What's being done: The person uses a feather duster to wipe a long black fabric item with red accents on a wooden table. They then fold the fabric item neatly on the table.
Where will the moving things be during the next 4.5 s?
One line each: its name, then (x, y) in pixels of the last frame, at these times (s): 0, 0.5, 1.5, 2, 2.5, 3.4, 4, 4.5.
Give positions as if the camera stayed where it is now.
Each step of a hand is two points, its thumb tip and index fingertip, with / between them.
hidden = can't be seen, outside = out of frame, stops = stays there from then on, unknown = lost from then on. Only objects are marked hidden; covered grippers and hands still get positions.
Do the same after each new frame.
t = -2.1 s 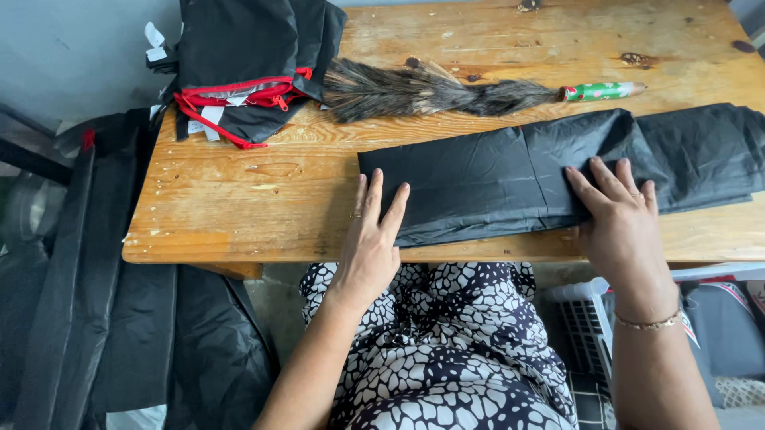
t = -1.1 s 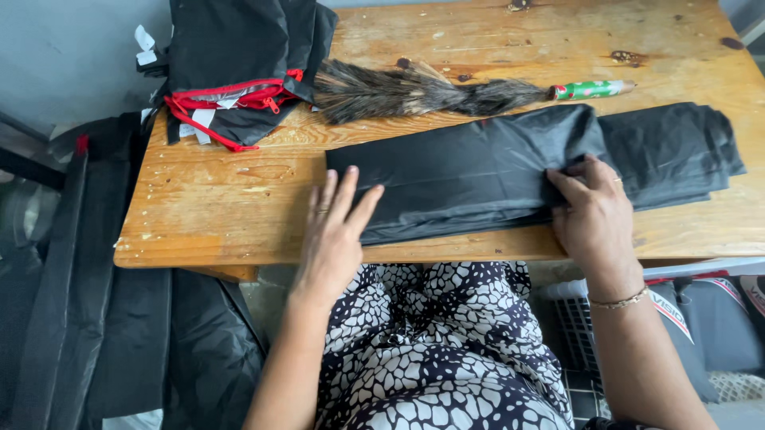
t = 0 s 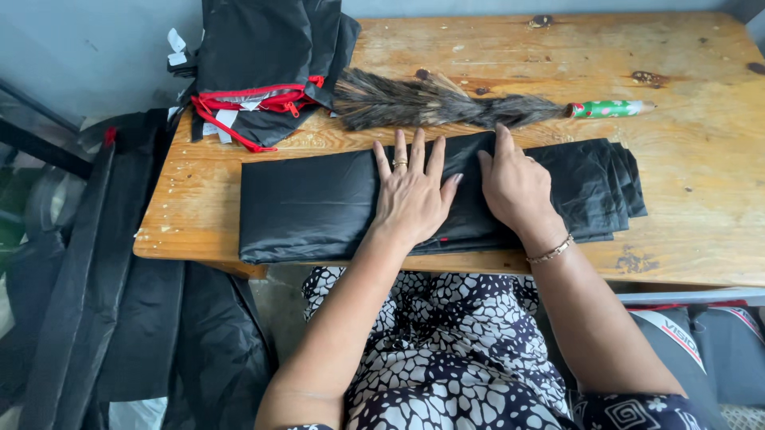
long folded black fabric: (440, 196) (440, 200) (437, 199) (434, 198) (408, 198) (376, 202) (371, 200) (371, 198)
left hand: (459, 177)/(440, 139) (471, 189)/(467, 150) (496, 199)/(498, 159) (496, 200)/(500, 160) (497, 200)/(504, 165) (431, 124)/(435, 142) (407, 155)/(403, 144) (399, 156)/(401, 141)
right hand: (481, 154)/(500, 127) (488, 159)/(501, 162) (577, 184)/(618, 203) (582, 191)/(615, 182) (531, 161)/(577, 129) (434, 186)/(436, 152) (427, 219)/(426, 193) (462, 176)/(489, 139)

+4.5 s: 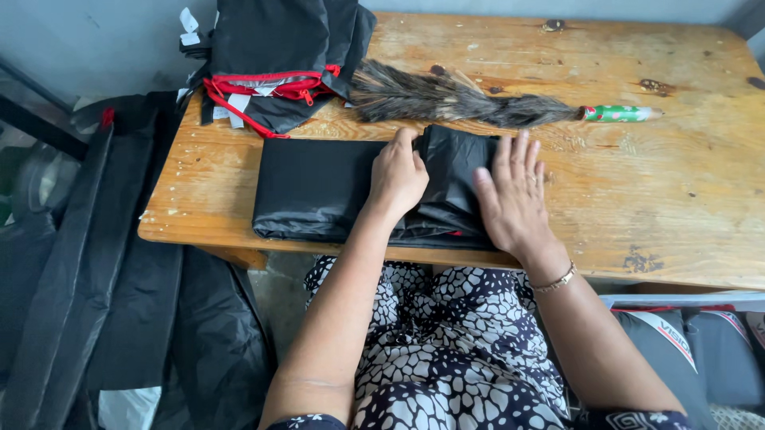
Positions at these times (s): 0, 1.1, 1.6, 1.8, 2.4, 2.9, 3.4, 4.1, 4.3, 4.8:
long folded black fabric: (385, 191) (380, 192) (381, 194) (384, 191) (424, 195) (449, 200) (452, 203) (454, 197) (452, 195) (489, 203)
left hand: (414, 150)/(416, 136) (449, 186)/(435, 150) (451, 186)/(438, 151) (450, 186)/(434, 150) (497, 186)/(475, 152) (531, 209)/(520, 161) (546, 218)/(524, 171) (533, 208)/(514, 174) (527, 203)/(514, 176) (546, 208)/(547, 189)
right hand: (478, 172)/(505, 138) (441, 208)/(470, 154) (487, 196)/(539, 161) (499, 201)/(504, 196) (555, 215)/(557, 197) (539, 212)/(541, 181) (567, 222)/(595, 209) (535, 237)/(551, 212) (514, 229)/(540, 201) (579, 216)/(581, 206)

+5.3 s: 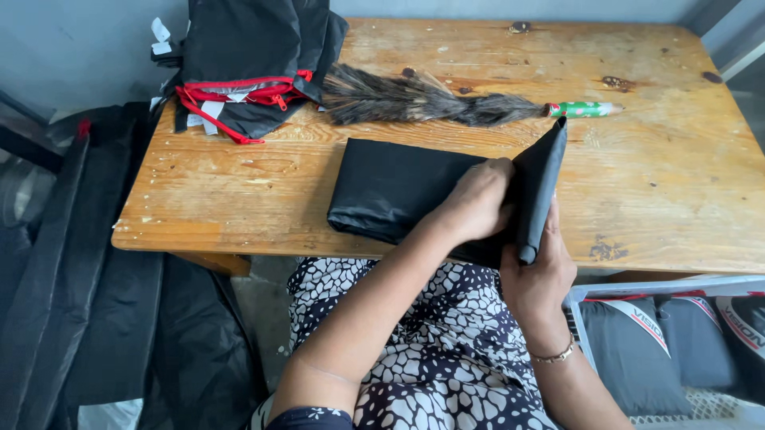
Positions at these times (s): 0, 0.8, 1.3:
long folded black fabric: (448, 193) (425, 181) (412, 177)
left hand: (510, 204)/(510, 181) (518, 174)/(478, 165) (476, 144)/(446, 143)
right hand: (514, 246)/(554, 198) (456, 256)/(491, 195) (470, 248)/(476, 202)

